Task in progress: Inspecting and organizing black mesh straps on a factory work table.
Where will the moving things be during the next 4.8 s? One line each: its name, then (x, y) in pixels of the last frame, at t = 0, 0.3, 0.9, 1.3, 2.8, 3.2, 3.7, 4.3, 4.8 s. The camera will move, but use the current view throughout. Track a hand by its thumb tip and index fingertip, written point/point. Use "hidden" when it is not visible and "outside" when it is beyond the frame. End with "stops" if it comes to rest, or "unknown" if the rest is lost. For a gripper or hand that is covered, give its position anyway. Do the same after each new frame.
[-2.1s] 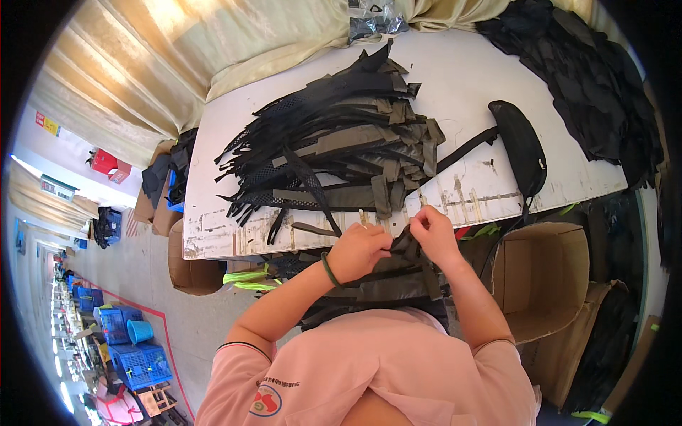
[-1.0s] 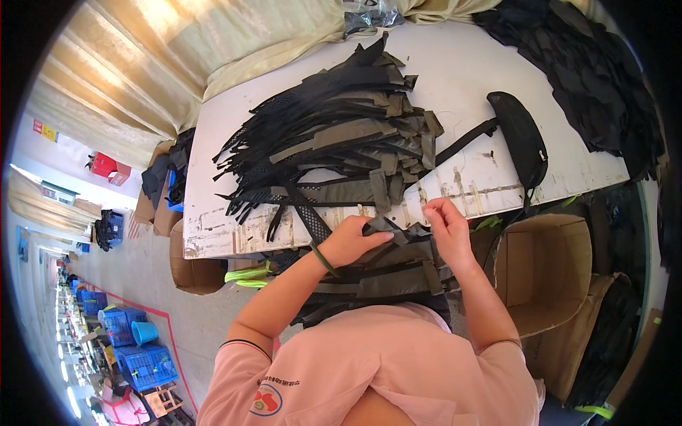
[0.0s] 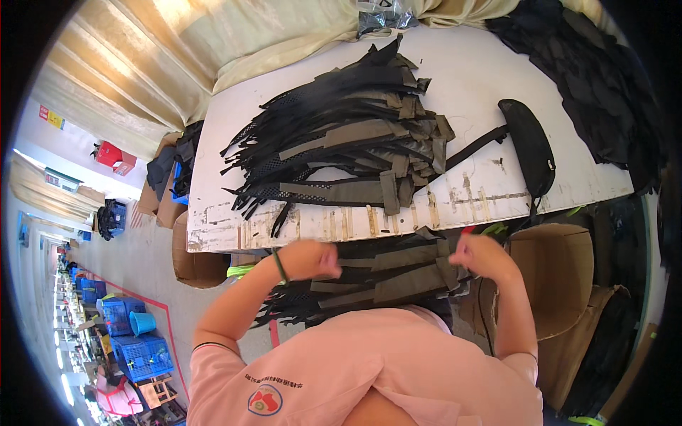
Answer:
black mesh strap with olive end: (339, 193) (327, 191) (352, 245) (360, 263) (366, 264) (378, 262) stops
black mesh strap with olive end: (337, 136) (337, 136) (337, 136) (337, 136) (337, 136) (337, 136) (337, 136) (351, 176) (352, 206)
left hand: (338, 276)/(328, 267) (373, 191)/(373, 176) (391, 213)/(380, 207) (393, 238)/(384, 230) (402, 237)/(402, 241) (349, 294)/(339, 281) (355, 205)/(346, 184) (354, 199)/(358, 172) (364, 223)/(360, 193)
right hand: (452, 265)/(462, 260) (390, 202)/(398, 186) (401, 213)/(402, 197) (395, 228)/(400, 222) (424, 229)/(428, 222) (451, 281)/(461, 275) (462, 257)/(469, 256) (412, 222)/(419, 217) (402, 209)/(410, 188)

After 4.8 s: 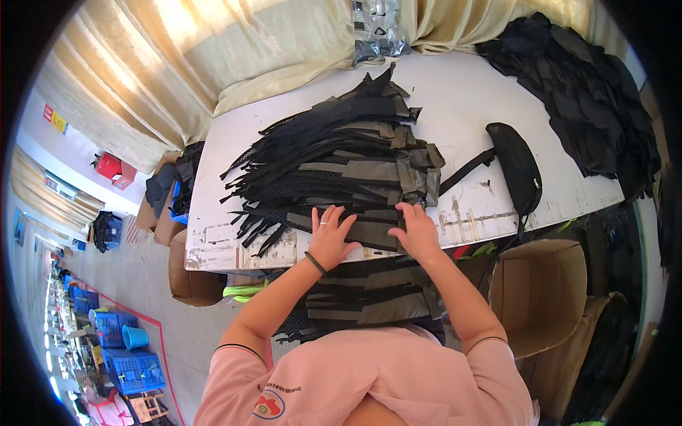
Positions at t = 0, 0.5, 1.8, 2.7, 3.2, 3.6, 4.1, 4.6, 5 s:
black mesh strap with olive end: (346, 230) (356, 257) (366, 309) (366, 309) hidden hidden hidden hidden hidden
black mesh strap with olive end: hidden (356, 218) (347, 253) (350, 254) (355, 272) (355, 279) (360, 279) (386, 293) (382, 309)
left hand: (358, 246)/(355, 217) (334, 256)/(329, 240) (404, 258)/(395, 253) (397, 262)/(389, 257) (381, 241)/(389, 235) (395, 248)/(394, 249) (398, 238)/(394, 256) (337, 315)/(324, 304) (342, 331)/(330, 313)
right hand: (394, 232)/(402, 212) (414, 258)/(418, 249) (412, 232)/(417, 231) (406, 245)/(406, 250) (407, 261)/(404, 255) (408, 251)/(414, 240) (412, 236)/(412, 231) (458, 266)/(464, 265) (406, 178)/(416, 167)

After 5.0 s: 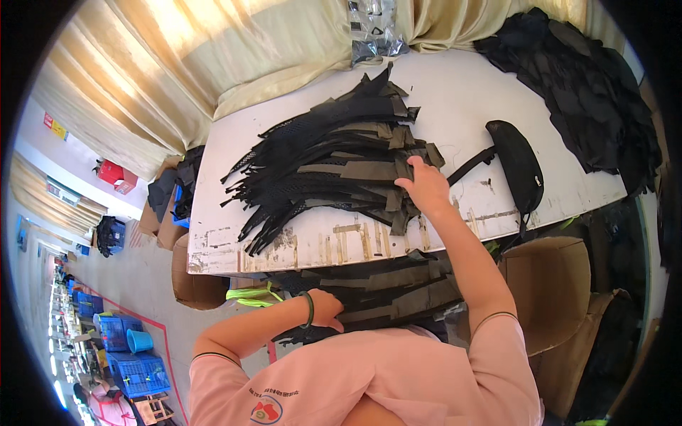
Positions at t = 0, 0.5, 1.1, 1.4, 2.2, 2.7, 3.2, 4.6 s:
black mesh strap with olive end: (346, 170) (337, 219) (346, 264) (357, 254) (345, 277) (360, 269) (380, 308) (380, 308)
black mesh strap with olive end: hidden (363, 161) (363, 161) (363, 161) (363, 161) (363, 161) (363, 161) (350, 253)
left hand: (343, 333)/(331, 316) (391, 240)/(390, 229) (404, 257)/(394, 251) (398, 262)/(387, 258) (396, 260)/(400, 254) (386, 285)/(382, 274) (319, 341)/(314, 312) (405, 259)/(394, 254)
right hand: (404, 179)/(413, 167) (409, 250)/(406, 241) (410, 244)/(409, 237) (412, 237)/(416, 245) (412, 256)/(411, 250) (417, 262)/(418, 259) (448, 231)/(459, 231) (419, 234)/(422, 234)

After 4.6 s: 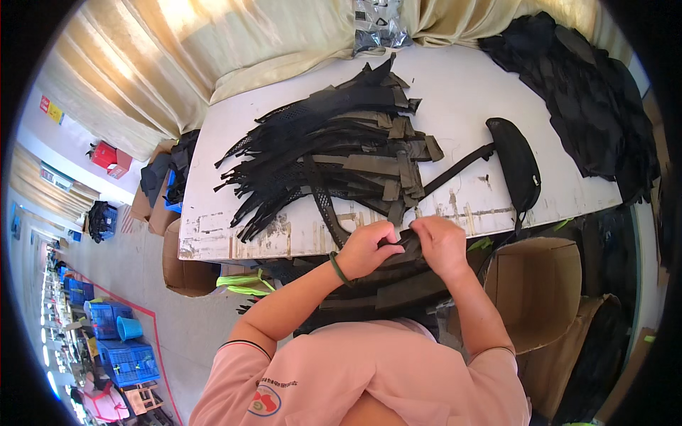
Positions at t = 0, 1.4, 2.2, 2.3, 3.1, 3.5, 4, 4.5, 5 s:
black mesh strap with olive end: (346, 243) (347, 263) (373, 307) stops
black mesh strap with olive end: (346, 162) (346, 162) (348, 162) (349, 163) (358, 265) (355, 275) (357, 282) (356, 283) (353, 276)
left hand: (401, 250)/(391, 245) (397, 246)/(390, 252) (323, 302)/(319, 289) (335, 286)/(330, 272) (402, 237)/(397, 232) (400, 257)/(393, 251) (399, 261)/(391, 254) (391, 255)/(390, 249) (384, 253)/(393, 245)
right hand: (417, 227)/(419, 227) (395, 261)/(398, 249) (404, 173)/(418, 170) (404, 174)/(417, 171) (418, 236)/(421, 216) (411, 241)/(414, 237) (401, 240)/(404, 248) (414, 235)/(405, 240) (405, 252)/(405, 247)

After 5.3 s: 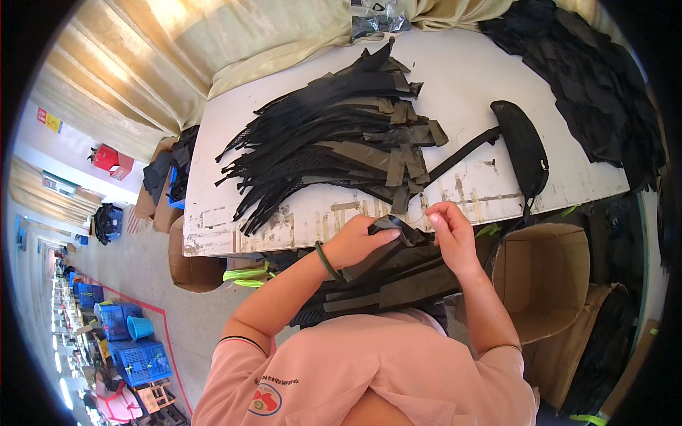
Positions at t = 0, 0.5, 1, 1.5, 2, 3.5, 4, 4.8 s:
black mesh strap with olive end: (357, 266) (357, 266) (379, 258) (384, 298) stops
black mesh strap with olive end: (343, 149) (343, 149) (343, 149) (343, 149) (340, 196) (354, 228) (358, 230) (382, 262)
left hand: (396, 238)/(396, 237) (396, 236)/(398, 237) (367, 283)/(375, 263) (348, 314)/(335, 297) (378, 225)/(382, 214) (390, 244)/(397, 234) (394, 240)/(391, 236) (326, 286)/(318, 273)
right hand: (425, 221)/(431, 216) (411, 240)/(413, 232) (474, 223)/(474, 219) (411, 187)/(422, 195) (398, 273)/(407, 264) (416, 255)/(410, 257) (436, 222)/(437, 217) (473, 248)/(480, 243)

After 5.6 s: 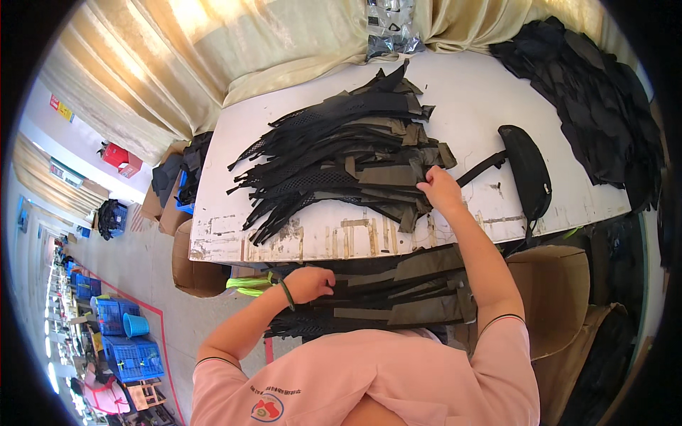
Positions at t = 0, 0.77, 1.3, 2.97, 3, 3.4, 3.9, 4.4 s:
black mesh strap with olive end: (362, 175) (364, 267) (376, 304) (358, 280) (361, 280) (383, 281) (378, 287) (378, 287)
left hand: (332, 294)/(334, 282) (407, 245)/(396, 240) (420, 282)/(412, 270) (400, 242)/(397, 254) (400, 244)/(396, 257) (342, 301)/(331, 287) (350, 283)/(340, 270) (395, 229)/(397, 207)
right hand: (421, 187)/(432, 182) (423, 242)/(419, 221) (421, 241)/(427, 238) (412, 246)/(415, 236) (411, 247)/(414, 236) (466, 270)/(470, 270) (429, 197)/(438, 196) (421, 196)/(429, 193)

